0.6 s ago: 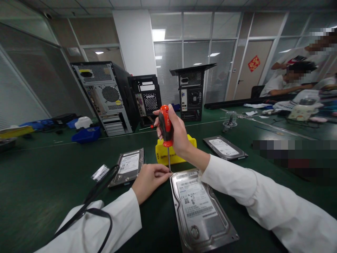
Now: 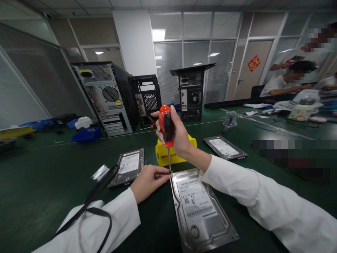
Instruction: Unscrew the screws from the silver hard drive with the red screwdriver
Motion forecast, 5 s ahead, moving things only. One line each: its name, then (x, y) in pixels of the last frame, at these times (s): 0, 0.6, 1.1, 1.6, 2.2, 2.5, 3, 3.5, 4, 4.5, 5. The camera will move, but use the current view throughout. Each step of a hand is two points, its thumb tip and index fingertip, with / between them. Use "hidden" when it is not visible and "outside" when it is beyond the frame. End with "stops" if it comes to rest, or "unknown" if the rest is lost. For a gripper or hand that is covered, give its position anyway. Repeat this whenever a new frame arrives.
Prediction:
red and black screwdriver: (168, 136) (170, 135) (170, 135) (171, 135) (167, 135) (166, 136) (168, 137) (178, 133) (172, 135) stops
right hand: (173, 106)/(157, 118) (177, 106)/(163, 121) (179, 106)/(162, 122) (180, 106)/(162, 122) (174, 108)/(156, 121) (164, 111)/(163, 121) (168, 114)/(167, 122) (182, 110)/(178, 118) (176, 111)/(172, 120) stops

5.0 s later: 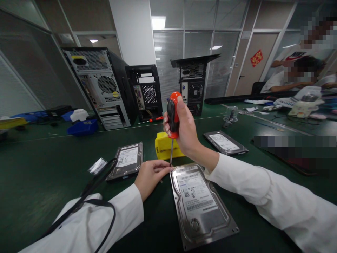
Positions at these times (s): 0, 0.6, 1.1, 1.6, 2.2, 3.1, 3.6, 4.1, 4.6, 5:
red and black screwdriver: (174, 126) (172, 128) (171, 129) (168, 129) (168, 129) (169, 126) (168, 128) stops
left hand: (174, 168)/(172, 168) (174, 167)/(172, 168) (172, 167)/(171, 168) (174, 168)/(171, 168) (174, 169)/(171, 169) (173, 171)/(173, 167) stops
right hand: (179, 100)/(173, 111) (176, 101)/(173, 113) (173, 102)/(171, 114) (170, 103)/(168, 114) (168, 105)/(167, 111) (173, 98)/(162, 94) (171, 101)/(159, 98) (173, 101)/(160, 96) (170, 101)/(159, 97) (166, 104)/(161, 103)

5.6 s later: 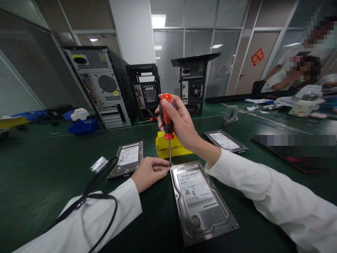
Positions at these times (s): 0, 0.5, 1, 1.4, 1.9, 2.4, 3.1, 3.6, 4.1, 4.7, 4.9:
left hand: (171, 171)/(173, 166) (174, 167)/(174, 166) (175, 167)/(173, 166) (175, 167)/(173, 169) (176, 166)/(175, 168) (176, 165)/(176, 169) (177, 166)/(174, 169) (176, 166)/(172, 168) (176, 167)/(174, 167) (171, 169)/(174, 168) (169, 169)/(173, 167)
right hand: (165, 103)/(162, 99) (161, 106)/(162, 100) (157, 109)/(166, 99) (162, 100)/(159, 101) (152, 105)/(160, 102) (151, 108)/(161, 101) (149, 110)/(160, 102) (158, 96)/(147, 94) (155, 102)/(162, 100) (164, 95)/(155, 97) (162, 99)/(154, 97)

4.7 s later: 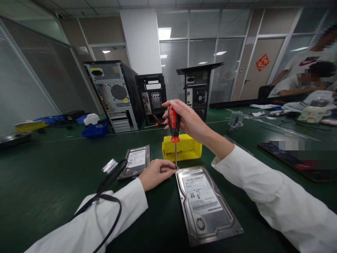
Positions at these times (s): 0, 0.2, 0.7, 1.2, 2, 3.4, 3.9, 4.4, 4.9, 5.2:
left hand: (176, 172)/(179, 171) (174, 172)/(179, 171) (175, 172)/(178, 170) (177, 174)/(178, 169) (180, 171)/(180, 171) (179, 171)/(174, 159) (180, 170)/(172, 157) (179, 171)/(172, 158) (176, 171)/(175, 160) (176, 174)/(176, 157)
right hand: (172, 104)/(164, 106) (170, 108)/(163, 106) (164, 114)/(161, 108) (166, 112)/(176, 106) (167, 108)/(160, 107) (165, 110)/(172, 109) (163, 113)/(169, 110) (167, 109)/(172, 108) (166, 109)/(172, 108) (164, 110)/(171, 109)

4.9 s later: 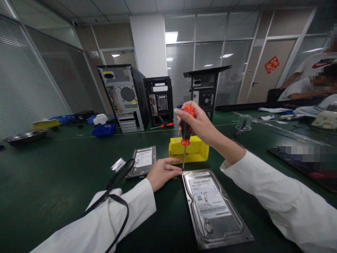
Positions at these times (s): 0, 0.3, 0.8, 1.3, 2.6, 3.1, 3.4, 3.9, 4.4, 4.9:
right hand: (178, 112)/(182, 110) (176, 113)/(181, 112) (177, 112)/(183, 111) (178, 112)/(182, 110) (177, 112)/(183, 110) (176, 117)/(171, 108) (176, 115)/(168, 108) (173, 119)/(173, 110) (177, 112)/(169, 108) (173, 119)/(175, 113)

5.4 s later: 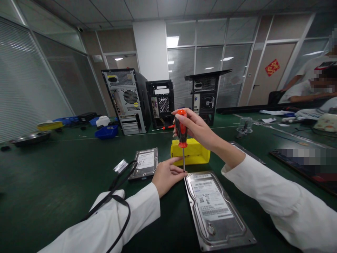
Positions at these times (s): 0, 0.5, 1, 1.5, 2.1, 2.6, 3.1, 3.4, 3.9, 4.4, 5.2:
left hand: (189, 175)/(183, 158) (188, 175)/(182, 158) (189, 174)/(188, 172) (188, 173)/(186, 174) (188, 173)/(186, 175) (187, 174)/(188, 175) (181, 179)/(188, 176) (182, 176)/(187, 177) (188, 175)/(187, 174) stops
right hand: (179, 117)/(174, 115) (177, 119)/(176, 115) (182, 112)/(180, 113) (180, 115)/(180, 114) (181, 112)/(175, 113) (180, 113)/(175, 115) (181, 114)/(178, 115) (177, 120)/(179, 117) (177, 119)/(172, 113) (174, 123)/(170, 113) (173, 123)/(176, 116)

